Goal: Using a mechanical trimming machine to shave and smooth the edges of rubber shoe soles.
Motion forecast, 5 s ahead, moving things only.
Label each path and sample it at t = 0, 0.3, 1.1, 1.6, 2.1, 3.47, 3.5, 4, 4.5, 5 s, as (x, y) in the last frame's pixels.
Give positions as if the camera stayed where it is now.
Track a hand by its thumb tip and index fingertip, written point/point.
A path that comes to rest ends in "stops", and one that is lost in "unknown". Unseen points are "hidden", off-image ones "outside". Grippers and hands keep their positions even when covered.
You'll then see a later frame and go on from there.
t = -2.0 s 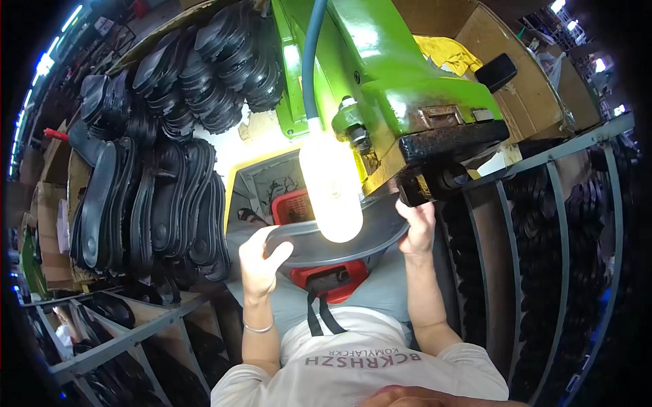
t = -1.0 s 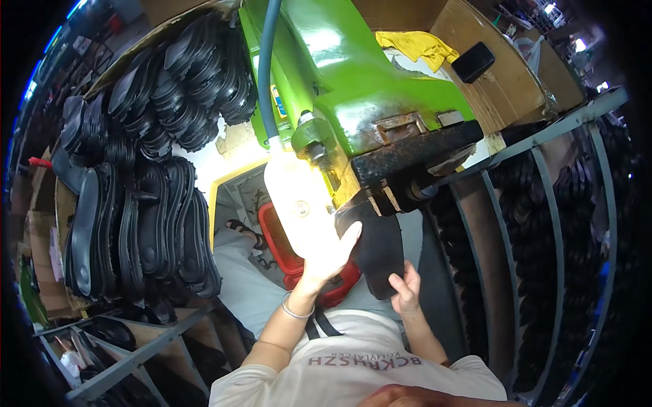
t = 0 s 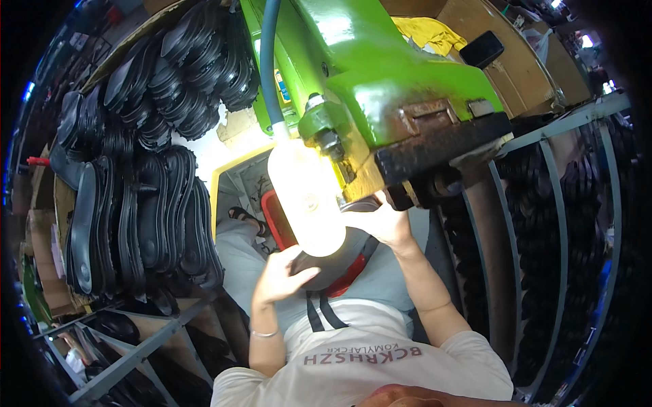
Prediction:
black rubber shoe sole: (334, 252) (361, 244) (332, 239) (355, 227) hidden hidden hidden hidden hidden hidden
black rubber shoe sole: (189, 33) (189, 33) (189, 33) (189, 33) (186, 27) (367, 242) (368, 242) (383, 215) (324, 256) (351, 226)
left hand: (316, 269)/(312, 257) (355, 216)/(348, 208) (268, 257)/(256, 240) (352, 240)/(346, 240) (204, 33)/(170, 42) (364, 215)/(360, 206) (362, 219)/(359, 209) (344, 220)/(335, 208) (282, 274)/(277, 261) (314, 229)/(312, 214)
right hand: (336, 223)/(357, 173) (354, 277)/(357, 255) (370, 208)/(375, 187) (366, 213)/(379, 188) (362, 84)/(377, 72) (370, 283)/(365, 260) (372, 285)/(367, 261) (444, 167)/(449, 151) (366, 207)/(374, 177) (399, 187)/(406, 169)

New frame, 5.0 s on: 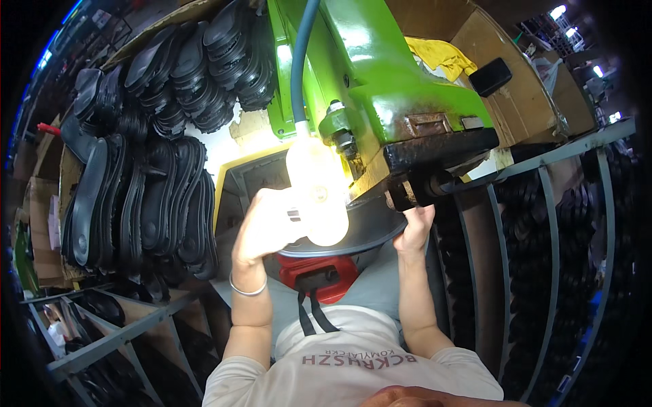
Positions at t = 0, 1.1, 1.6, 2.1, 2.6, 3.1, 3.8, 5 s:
black rubber shoe sole: (351, 230) (385, 240) (362, 243) (329, 253) (351, 247) (346, 240) (331, 252) (342, 258)
left hand: (317, 228)/(316, 214) (346, 229)/(332, 241) (367, 233)/(362, 226) (329, 237)/(325, 224) (344, 224)/(353, 216) (339, 237)/(341, 222) (331, 249)/(320, 237) (340, 222)/(333, 220)
right hand: (401, 198)/(409, 182) (425, 251)/(425, 240) (377, 252)/(379, 226) (357, 221)/(362, 215) (329, 289)/(327, 272) (377, 232)/(380, 213) (360, 222)/(339, 213) (331, 298)/(327, 283)

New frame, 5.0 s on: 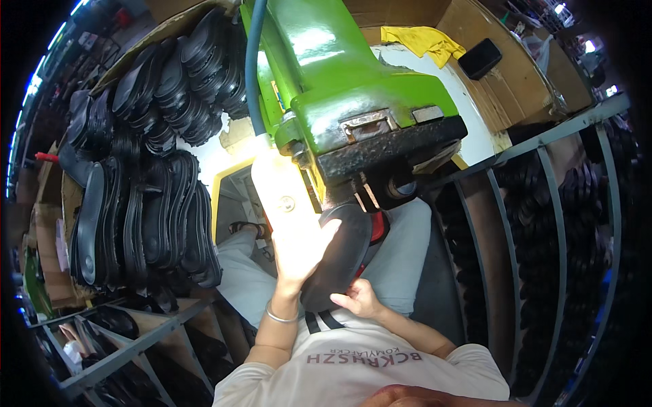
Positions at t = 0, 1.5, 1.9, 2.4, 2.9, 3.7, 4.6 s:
black rubber shoe sole: (338, 258) (317, 250) (345, 245) (391, 85) (364, 73) (351, 71) hidden
black rubber shoe sole: (205, 36) (205, 36) (205, 36) (205, 36) (197, 57) (212, 248) (303, 262)
left hand: (332, 223)/(324, 222) (271, 261)/(263, 251) (352, 272)/(346, 263) (200, 152)/(197, 143) (211, 56)/(193, 57) (194, 297)/(180, 282) (295, 271)/(279, 230)
right hand: (332, 299)/(326, 284) (366, 214)/(367, 186) (331, 218)/(337, 207) (429, 118)/(433, 109) (380, 100)/(387, 93) (362, 88)/(370, 87) (382, 177)/(387, 150)

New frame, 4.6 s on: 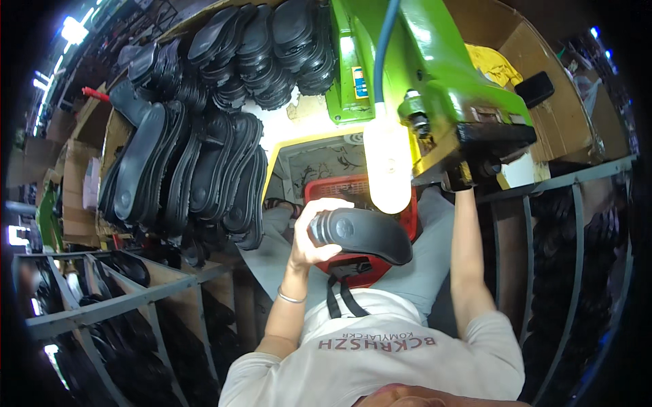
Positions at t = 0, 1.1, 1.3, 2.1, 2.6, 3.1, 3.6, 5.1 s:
black rubber shoe sole: (362, 234) (434, 212) (412, 207) (406, 225) (434, 208) (367, 210) (408, 198) (472, 90)
left hand: (341, 247)/(334, 205) (395, 211)/(385, 204) (371, 212)/(366, 196) (390, 213)/(386, 202) (391, 210)/(382, 200) (305, 219)/(302, 208) (371, 208)/(366, 189) (286, 94)/(273, 83)
right hand: (427, 179)/(436, 155) (474, 219)/(477, 202) (461, 201)/(465, 186) (383, 261)/(387, 237) (474, 197)/(478, 185) (406, 200)/(411, 178) (459, 169)/(458, 155) (455, 114)/(471, 120)

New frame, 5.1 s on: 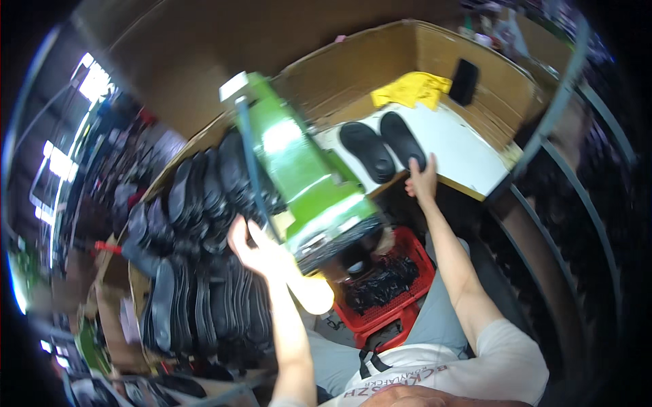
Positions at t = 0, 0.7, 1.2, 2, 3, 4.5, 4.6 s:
black rubber shoe sole: (403, 141) (388, 146) stops
black rubber shoe sole: (234, 168) (248, 280) (386, 302) (417, 267) (370, 290) (367, 297) (364, 298)
left hand: (259, 224)/(246, 219) (249, 320)/(239, 312) (365, 303)/(345, 287) (379, 283)/(371, 277) (341, 309)/(333, 296) (340, 305)/(330, 294) (333, 306)/(325, 296)
right hand: (412, 161)/(432, 155) (373, 277)/(366, 280) (412, 321)/(406, 302) (459, 233)/(459, 213) (408, 249)/(411, 232) (406, 265)/(406, 244) (398, 268)/(396, 244)

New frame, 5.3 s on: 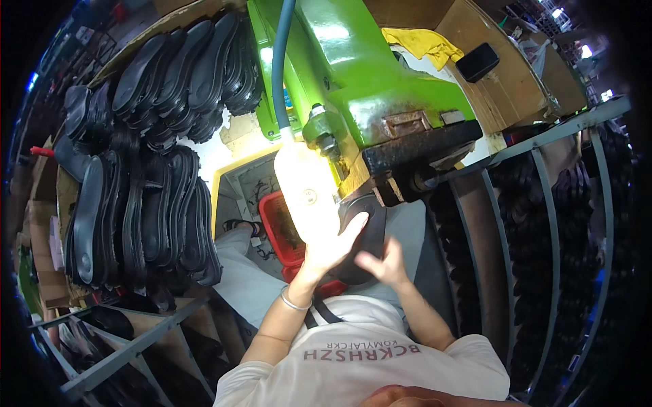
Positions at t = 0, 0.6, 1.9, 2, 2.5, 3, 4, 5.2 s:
black rubber shoe sole: (359, 240) (378, 219) (354, 211) (346, 222) (289, 247) (320, 229) (352, 210) (314, 244)
left hand: (354, 217)/(346, 207) (333, 225)/(320, 214) (303, 218)/(299, 211) (299, 226)/(291, 214) (256, 267)/(252, 268) (283, 248)/(275, 241) (314, 218)/(296, 208) (276, 265)/(277, 266)
right hand: (358, 258)/(364, 233) (426, 181)/(432, 173) (402, 190)/(407, 182) (392, 196)/(398, 189) (340, 217)/(341, 202) (371, 202)/(376, 189) (406, 182)/(409, 174) (351, 234)/(353, 226)

